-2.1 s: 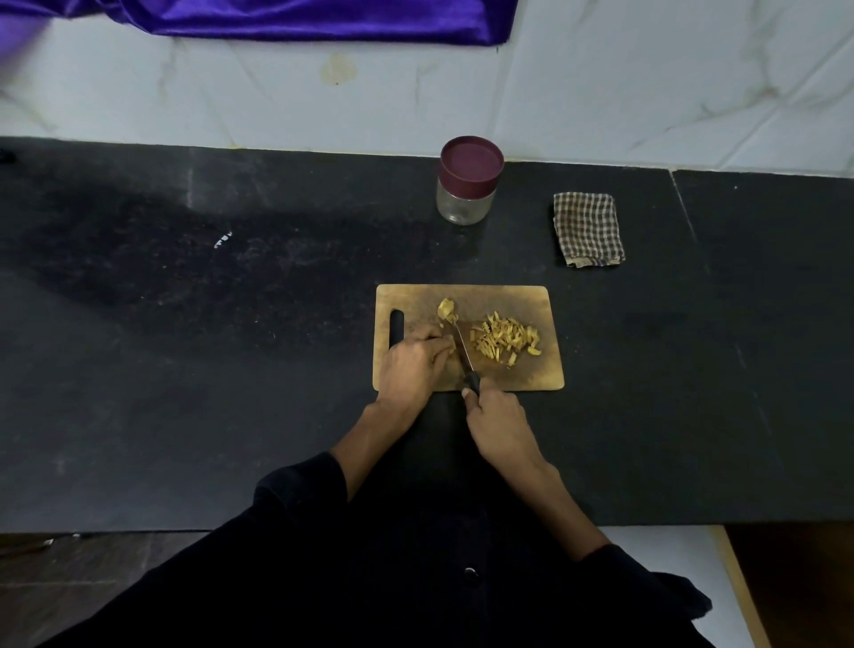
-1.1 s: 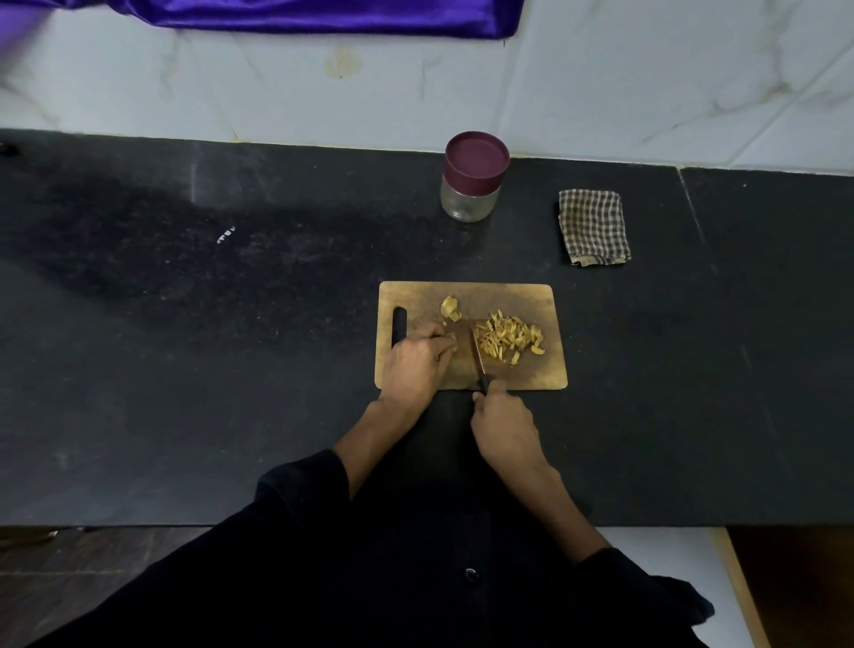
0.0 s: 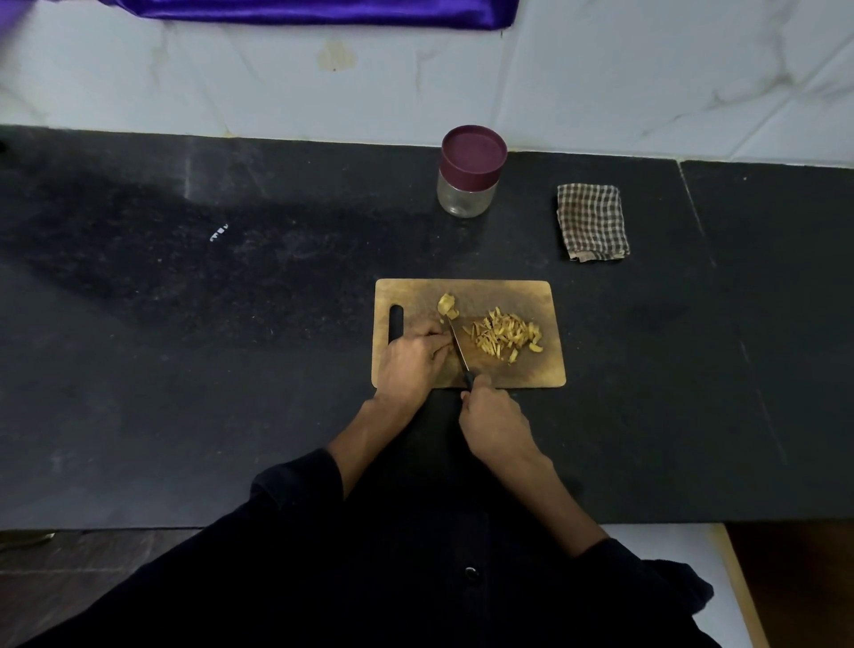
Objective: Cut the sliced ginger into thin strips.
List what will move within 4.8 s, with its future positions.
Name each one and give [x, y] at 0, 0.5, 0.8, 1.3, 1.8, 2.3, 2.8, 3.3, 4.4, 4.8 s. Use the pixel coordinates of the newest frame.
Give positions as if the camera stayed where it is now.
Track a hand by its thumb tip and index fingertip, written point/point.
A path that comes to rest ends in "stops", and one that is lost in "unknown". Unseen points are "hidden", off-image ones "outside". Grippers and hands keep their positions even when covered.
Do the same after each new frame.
black-handled kitchen knife: [463, 359] [463, 364] [462, 364] [463, 366] [470, 365] [465, 360] [485, 362] [475, 359] [457, 361] [477, 361]
right hand: [465, 390]/[471, 389] [465, 397]/[473, 400] [462, 397]/[469, 399] [460, 397]/[470, 396] [468, 393]/[478, 394] [467, 384]/[473, 389] [483, 387]/[491, 394] [470, 381]/[474, 388] [459, 395]/[464, 391] [472, 386]/[478, 392]

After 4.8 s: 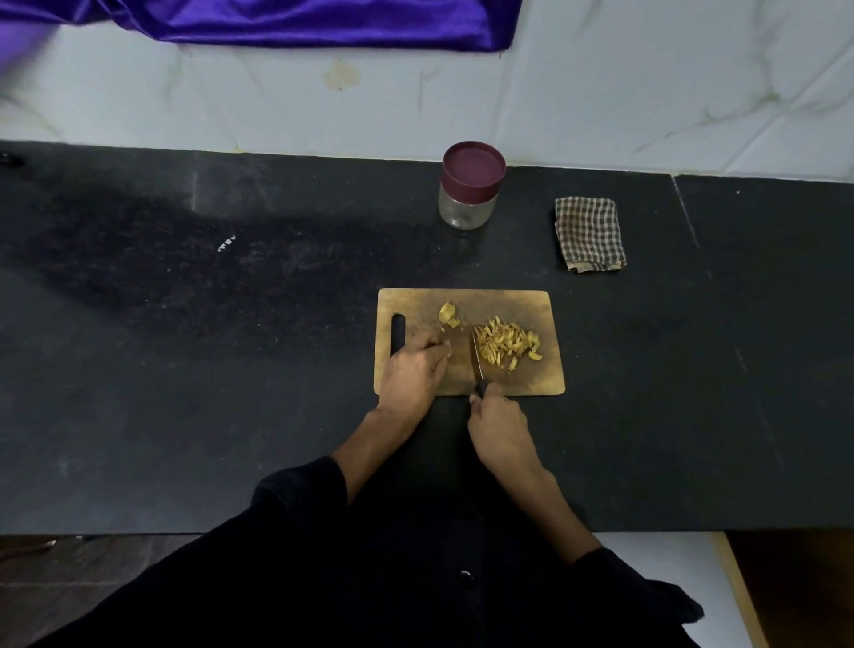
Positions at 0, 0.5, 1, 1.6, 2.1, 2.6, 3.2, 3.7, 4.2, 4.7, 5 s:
black-handled kitchen knife: [478, 369] [464, 366] [461, 366] [459, 371] [483, 368] [461, 367] [456, 365] [477, 370] [459, 366] stops
right hand: [473, 393]/[479, 399] [460, 389]/[464, 391] [456, 389]/[462, 391] [459, 404]/[464, 407] [476, 392]/[476, 403] [456, 388]/[461, 395] [454, 394]/[462, 392] [472, 394]/[478, 400] [455, 390]/[461, 397] [454, 395]/[461, 398] [455, 400]/[462, 400]

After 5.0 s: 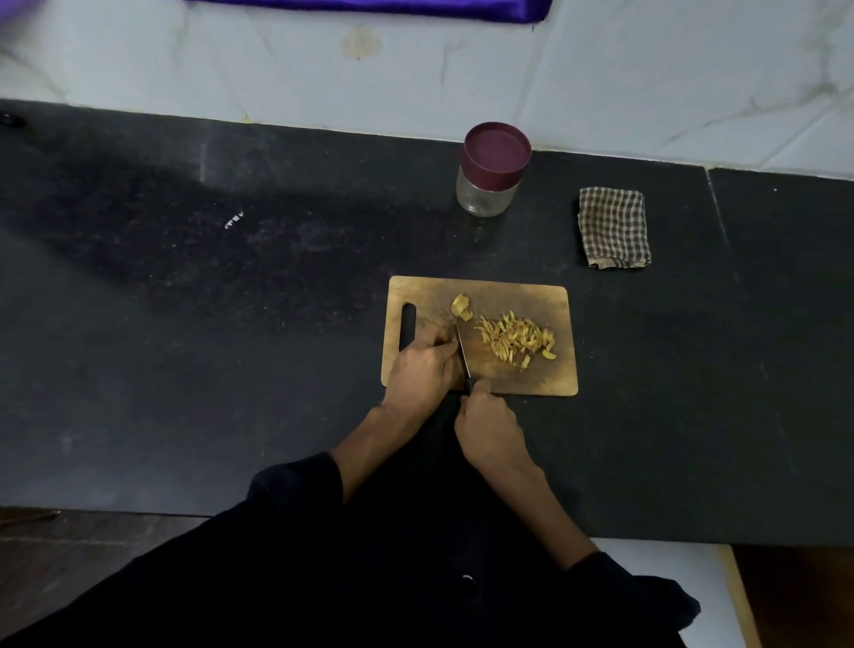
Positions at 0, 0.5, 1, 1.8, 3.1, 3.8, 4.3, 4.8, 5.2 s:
black-handled kitchen knife: [466, 366] [487, 365] [463, 372] [502, 363] [507, 360] [501, 359] [500, 360] [499, 361] [507, 358]
stack of ginger slices: [460, 306] [460, 306] [460, 306] [460, 306] [460, 306] [453, 308] [455, 336] stops
left hand: [448, 359]/[455, 349] [443, 355]/[455, 340] [435, 344]/[443, 324] [437, 345]/[448, 325] [467, 323]/[470, 309] [454, 308]/[456, 304] [450, 331]/[452, 330] [450, 322]/[454, 320] [452, 343]/[458, 325]
right hand: [464, 396]/[470, 396] [476, 390]/[482, 399] [462, 397]/[470, 403] [503, 379]/[511, 380] [502, 374]/[500, 394] [499, 376]/[496, 394] [497, 378]/[496, 397] [498, 377]/[496, 396] [506, 375]/[501, 389]

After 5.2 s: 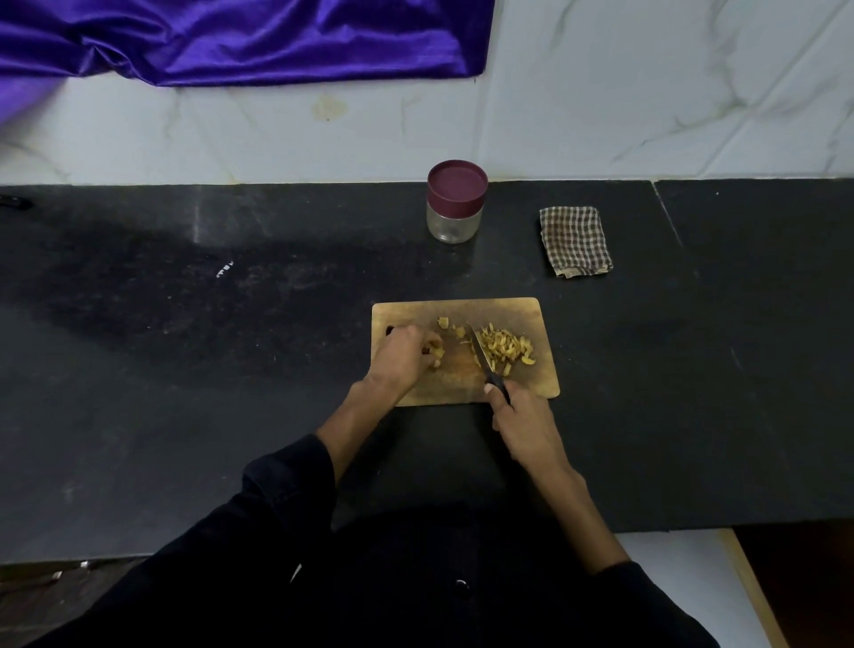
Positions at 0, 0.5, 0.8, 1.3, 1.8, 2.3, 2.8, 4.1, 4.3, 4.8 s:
black-handled kitchen knife: [487, 366] [478, 375] [464, 372] [453, 372] [452, 375] [463, 377] [453, 376] stops
left hand: [436, 360]/[440, 342] [443, 367]/[444, 358] [440, 367]/[443, 363] [435, 363]/[440, 354] stops
right hand: [488, 382]/[486, 397] [480, 391]/[479, 407] [461, 392]/[463, 401] [450, 394]/[456, 402] [452, 403]/[459, 408] [460, 396]/[466, 408] [448, 399]/[455, 409] [448, 401]/[455, 414] [446, 403]/[454, 414] [447, 400]/[454, 406]

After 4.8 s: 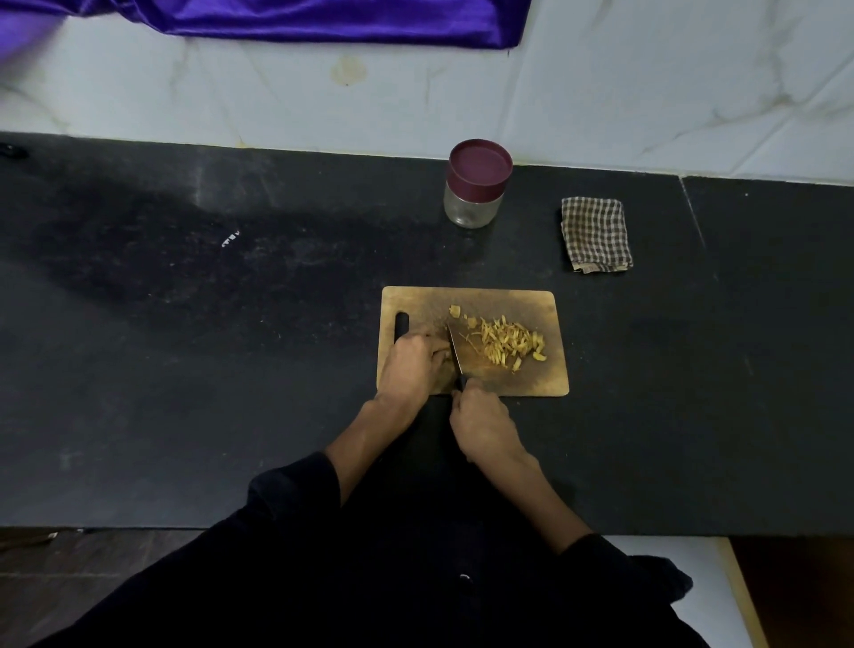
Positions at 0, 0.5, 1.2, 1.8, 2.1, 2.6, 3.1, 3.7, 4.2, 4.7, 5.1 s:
black-handled kitchen knife: [458, 365] [485, 369] [467, 370] [460, 371] [458, 366] [474, 370] [461, 372] [459, 374] [473, 370] [463, 371] [461, 371]
right hand: [454, 392]/[461, 398] [476, 393]/[482, 408] [458, 394]/[465, 407] [454, 397]/[462, 404] [454, 394]/[461, 400] [463, 393]/[469, 407] [451, 398]/[459, 411] [457, 401]/[465, 405] [467, 395]/[475, 405] [456, 395]/[464, 408] [453, 396]/[459, 409]

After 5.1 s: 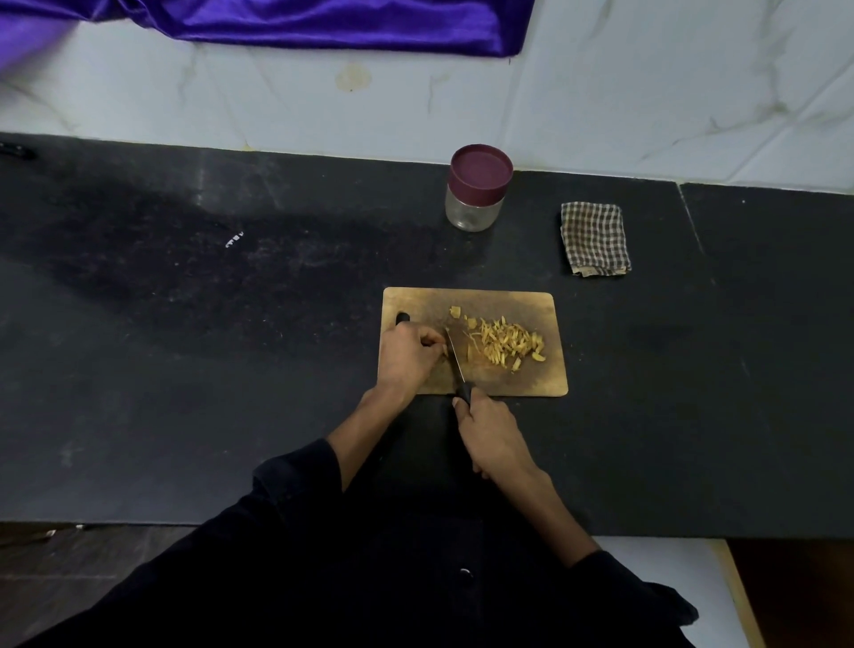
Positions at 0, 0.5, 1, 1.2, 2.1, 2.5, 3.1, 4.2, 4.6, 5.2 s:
black-handled kitchen knife: [460, 371] [457, 373] [465, 372] [475, 370] [457, 371] [454, 370] [470, 368] [501, 364] [510, 362] [518, 359]
left hand: [440, 344]/[443, 343] [439, 344]/[442, 341] [438, 344]/[443, 345] [439, 344]/[444, 345] [437, 344]/[442, 343] [436, 344]/[440, 342] [433, 340]/[439, 338] [449, 345]/[464, 320] [479, 353]/[501, 318] [444, 319]/[453, 304]
right hand: [453, 396]/[459, 408] [454, 399]/[461, 403] [456, 394]/[466, 407] [463, 389]/[472, 405] [449, 395]/[458, 408] [447, 395]/[456, 406] [458, 391]/[467, 405] [501, 377]/[509, 379] [511, 379]/[518, 376] [519, 374]/[514, 380]

